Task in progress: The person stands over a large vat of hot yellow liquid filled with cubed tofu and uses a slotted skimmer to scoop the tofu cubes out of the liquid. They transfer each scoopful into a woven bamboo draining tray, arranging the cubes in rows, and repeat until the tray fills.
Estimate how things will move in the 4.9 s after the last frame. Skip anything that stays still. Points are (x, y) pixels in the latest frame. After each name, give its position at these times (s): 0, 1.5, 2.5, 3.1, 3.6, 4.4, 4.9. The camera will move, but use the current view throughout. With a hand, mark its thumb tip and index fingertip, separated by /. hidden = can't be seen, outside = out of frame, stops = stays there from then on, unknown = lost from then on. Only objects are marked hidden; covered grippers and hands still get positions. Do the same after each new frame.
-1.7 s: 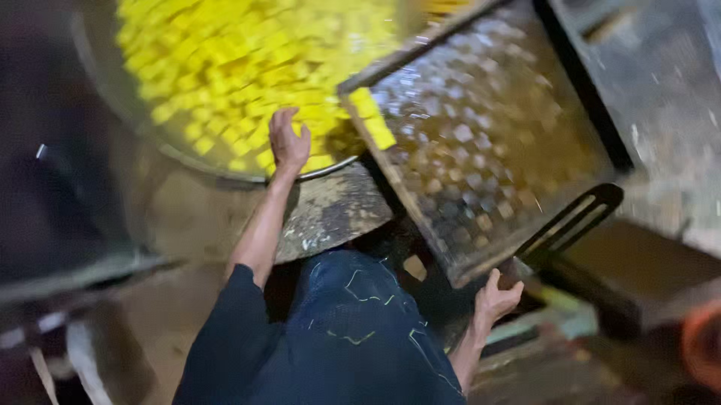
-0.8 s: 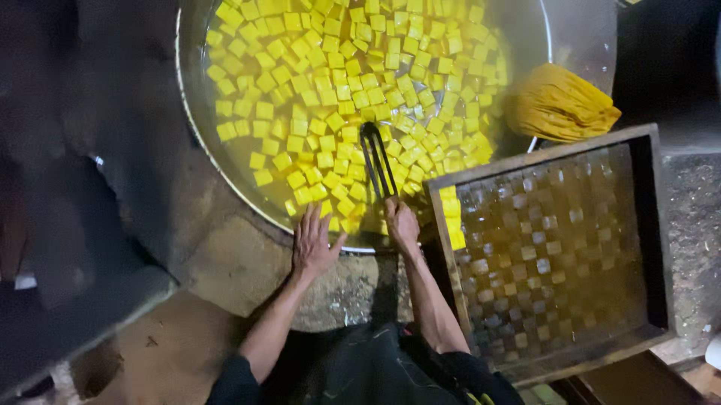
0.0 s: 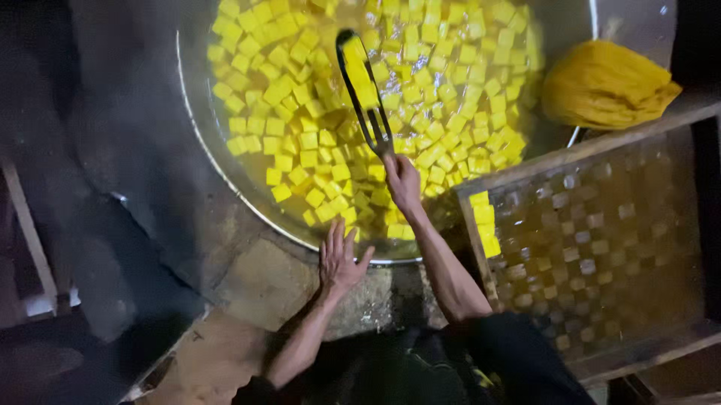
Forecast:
black slotted skimmer: (366, 99) (521, 299) (529, 348) (530, 329) (384, 192) (307, 119) (377, 160)
scoopful of yellow tofu cubes: (359, 73) (522, 289) (502, 309) (509, 288) stops
scoopful of yellow tofu cubes: hidden hidden hidden hidden hidden (285, 104) (371, 152)
left hand: (371, 250)/(353, 229) (387, 279)/(380, 266) (504, 315)/(508, 305) (468, 291)/(486, 282) (362, 245)/(348, 225) (372, 253)/(357, 234) (373, 258)/(359, 241)
right hand: (384, 155)/(388, 166) (533, 356)/(538, 356) outside/(539, 402) (522, 398)/(531, 391) (411, 231)/(416, 241) (336, 145)/(347, 151) (397, 195)/(405, 208)

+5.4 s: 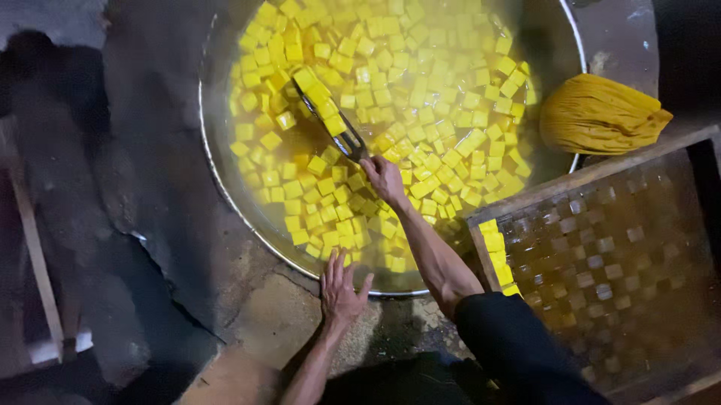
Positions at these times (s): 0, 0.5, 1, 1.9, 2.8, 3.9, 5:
black slotted skimmer: (332, 121) (443, 218) outside outside (412, 220) (383, 112) (527, 290)
scoopful of yellow tofu cubes: (319, 99) (426, 196) (552, 380) (498, 353) (531, 361) stops
scoopful of yellow tofu cubes: hidden hidden hidden hidden hidden (377, 98) (505, 247)
left hand: (371, 277)/(355, 262) (348, 276)/(337, 267) (427, 302)/(427, 294) (533, 399)/(538, 385) (369, 271)/(357, 254) (370, 277)/(351, 257) (478, 260)/(482, 251)
right hand: (356, 155)/(367, 163) (477, 293)/(479, 287) outside outside (434, 266)/(430, 277) (391, 167)/(387, 179) (528, 343)/(541, 352)

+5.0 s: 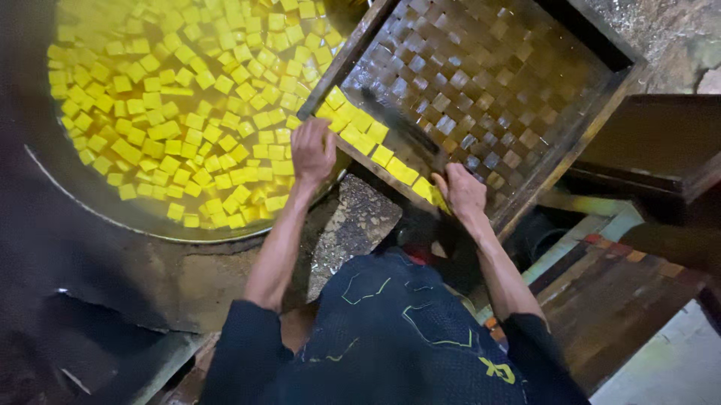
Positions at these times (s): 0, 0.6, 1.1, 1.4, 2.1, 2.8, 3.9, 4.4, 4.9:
black slotted skimmer: (406, 133) (302, 89) (228, 96) (198, 81) (189, 101) (161, 28) (449, 160) (456, 178) (259, 123)
scoopful of yellow tofu cubes: hidden hidden hidden hidden (194, 97) (152, 13) (420, 157) stops
left hand: (332, 130)/(330, 120) (269, 154)/(259, 130) (242, 205)/(217, 198) (249, 208)/(225, 202) (250, 213)/(230, 207) (247, 217)/(230, 213) (328, 179)/(324, 171) (391, 165)/(389, 152) (264, 198)/(242, 189)
right hand: (432, 176)/(448, 176) (345, 148)/(347, 157) (244, 106)/(261, 105) (222, 94)/(239, 84) (227, 126)/(244, 135) (194, 72)/(212, 73) (483, 221)/(488, 204) (487, 235)/(494, 222) (308, 161)/(316, 173)

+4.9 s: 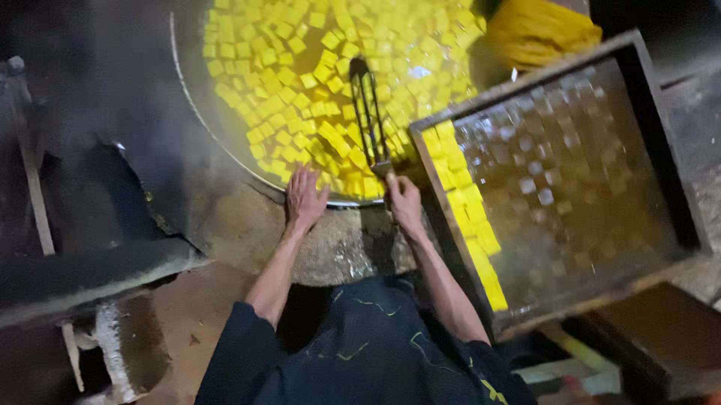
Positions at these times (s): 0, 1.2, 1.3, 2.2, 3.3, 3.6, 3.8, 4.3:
black slotted skimmer: (370, 120) (318, 82) (350, 108) (516, 316) (413, 145) (367, 141) (355, 115) (315, 107)
scoopful of yellow tofu cubes: hidden (312, 72) (346, 99) (500, 274) stops
left hand: (331, 181)/(318, 163) (324, 199)/(310, 189) (314, 200)/(305, 191) (459, 257)/(461, 249) (367, 178)/(356, 160) (335, 180)/(313, 157) (337, 186)/(315, 168) (339, 194)/(323, 181)
right hand: (389, 175)/(387, 188) (356, 138)/(356, 146) (388, 167)/(388, 170) (519, 365)/(533, 372) (436, 209)/(432, 218) (380, 162)/(397, 170) (363, 129)/(379, 133) (340, 133)/(346, 143)

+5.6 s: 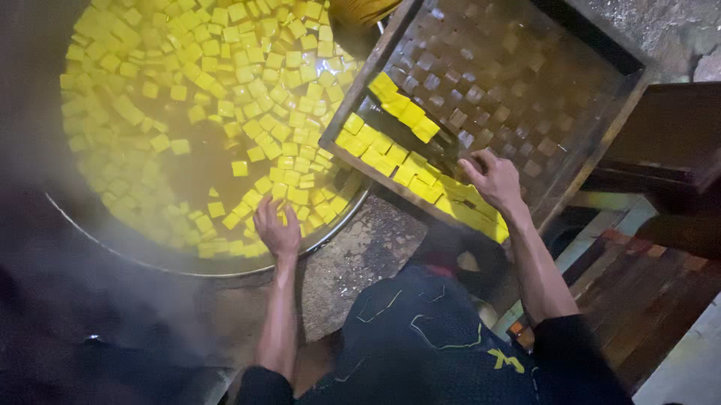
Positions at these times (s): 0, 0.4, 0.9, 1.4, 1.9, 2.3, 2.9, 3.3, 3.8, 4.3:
black slotted skimmer: (428, 133) (424, 143) (460, 136) (363, 104) (255, 152) (224, 118) (231, 132) (223, 118) (276, 68) (485, 164)
scoopful of yellow tofu cubes: (403, 107) (385, 120) (389, 132) (384, 115) stops
scoopful of yellow tofu cubes: hidden hidden hidden hidden hidden hidden (203, 122) (200, 99) (256, 51) (466, 145)
left hand: (288, 207)/(279, 200) (349, 139)/(344, 129) (384, 117)/(375, 101) (291, 198)/(271, 189) (286, 229)/(258, 224) (289, 235)/(266, 230) (291, 242)/(270, 237) (287, 243)/(266, 238) (276, 253)/(259, 250) (299, 225)/(289, 220)
right hand: (460, 164)/(469, 157) (445, 177)/(456, 173) (480, 192)/(492, 186) (402, 163)/(403, 169) (285, 166)/(300, 170) (227, 128)/(249, 125) (261, 159)/(277, 157) (234, 137)/(252, 140) (329, 127)/(335, 128) (521, 195)/(531, 188)

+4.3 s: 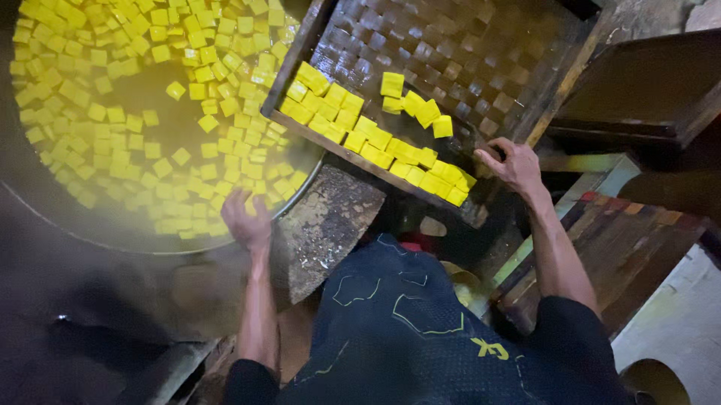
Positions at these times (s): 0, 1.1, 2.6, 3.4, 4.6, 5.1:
black slotted skimmer: (442, 126) (475, 151) (222, 133) (141, 90) (514, 171) (549, 198)
scoopful of yellow tofu cubes: (416, 106) (411, 133) (398, 137) stops
scoopful of yellow tofu cubes: hidden hidden hidden (107, 72) (459, 179) (462, 170)
left hand: (258, 198)/(248, 193) (372, 125)/(391, 104) (269, 197)/(242, 192) (253, 218)/(238, 217) (423, 169)/(420, 155) (484, 175)/(489, 168)
right hand: (477, 154)/(489, 148) (502, 191)/(514, 184) (226, 140)/(243, 140) (231, 132)/(238, 129) (540, 220)/(556, 214) (542, 256)/(541, 258)

